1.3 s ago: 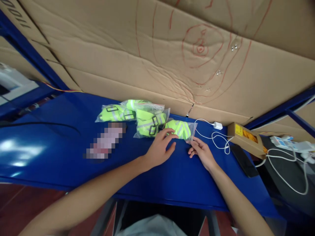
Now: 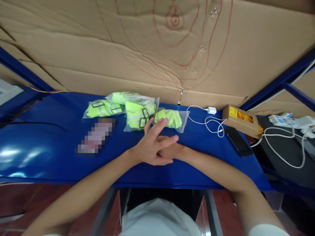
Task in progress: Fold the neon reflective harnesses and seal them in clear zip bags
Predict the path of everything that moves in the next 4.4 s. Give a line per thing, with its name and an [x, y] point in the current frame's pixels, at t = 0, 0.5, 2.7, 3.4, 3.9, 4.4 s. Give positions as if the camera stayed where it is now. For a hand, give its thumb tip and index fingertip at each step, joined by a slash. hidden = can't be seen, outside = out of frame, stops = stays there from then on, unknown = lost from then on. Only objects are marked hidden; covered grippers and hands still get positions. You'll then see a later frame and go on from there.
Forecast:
left hand: [174, 163]/[181, 142] [180, 158]/[184, 143] [169, 137]/[165, 139] [175, 151]/[180, 150] [174, 152]/[175, 154] [170, 149]/[168, 150]

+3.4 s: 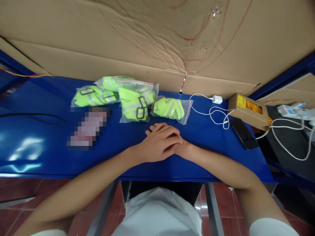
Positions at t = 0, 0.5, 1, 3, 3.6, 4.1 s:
neon reflective harness: [133, 104] [133, 104] [133, 104] [133, 104] [162, 111] [163, 117]
clear zip bag: [134, 100] [134, 100] [134, 100] [134, 100] [164, 112] [171, 121]
left hand: [176, 144]/[182, 143] [175, 145]/[177, 147] [171, 143]/[170, 144] [161, 128]/[161, 131] [159, 125]/[167, 117] [169, 138]/[173, 133]

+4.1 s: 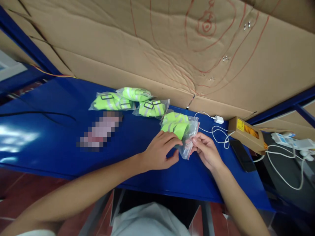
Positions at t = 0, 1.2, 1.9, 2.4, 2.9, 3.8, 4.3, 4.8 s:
neon reflective harness: [176, 119] [176, 119] [176, 119] [176, 119] [179, 122] [172, 133] stops
clear zip bag: [180, 119] [180, 119] [180, 119] [180, 119] [182, 123] [177, 135] [176, 136] [176, 138]
neon reflective harness: [175, 130] [175, 137] [188, 129] [206, 124] stops
clear zip bag: [182, 136] [181, 139] [187, 127] [212, 122] [231, 118] [222, 118] stops
left hand: [178, 150]/[182, 146] [179, 148]/[176, 155] [163, 118]/[162, 121] [177, 140]/[177, 141] [172, 137]/[180, 127] [186, 154]/[183, 147] [180, 149]/[181, 151] [181, 149]/[181, 152]
right hand: [192, 138]/[190, 142] [189, 150]/[190, 155] [205, 134]/[206, 136] unknown

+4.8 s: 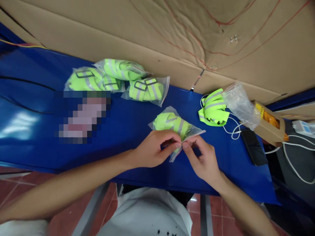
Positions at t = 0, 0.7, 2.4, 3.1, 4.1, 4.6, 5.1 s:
neon reflective harness: [171, 124] [176, 116] [199, 104] stops
clear zip bag: [175, 129] [164, 115] [291, 126] [284, 123] stops
zip bag with neon harness: [147, 90] [147, 90] [147, 90] [147, 90] [149, 94] [165, 114] [162, 114]
left hand: [181, 145]/[180, 148] [144, 112]/[143, 117] [173, 135]/[176, 136] [171, 133]/[175, 135] [166, 116]/[168, 113] [180, 140]/[179, 139] [177, 134]/[175, 136]
right hand: [184, 145]/[185, 148] [192, 120]/[181, 122] [295, 137]/[283, 120] [258, 132]/[247, 131] [190, 126]/[187, 124] [182, 132]/[180, 135] [180, 132]/[178, 136]

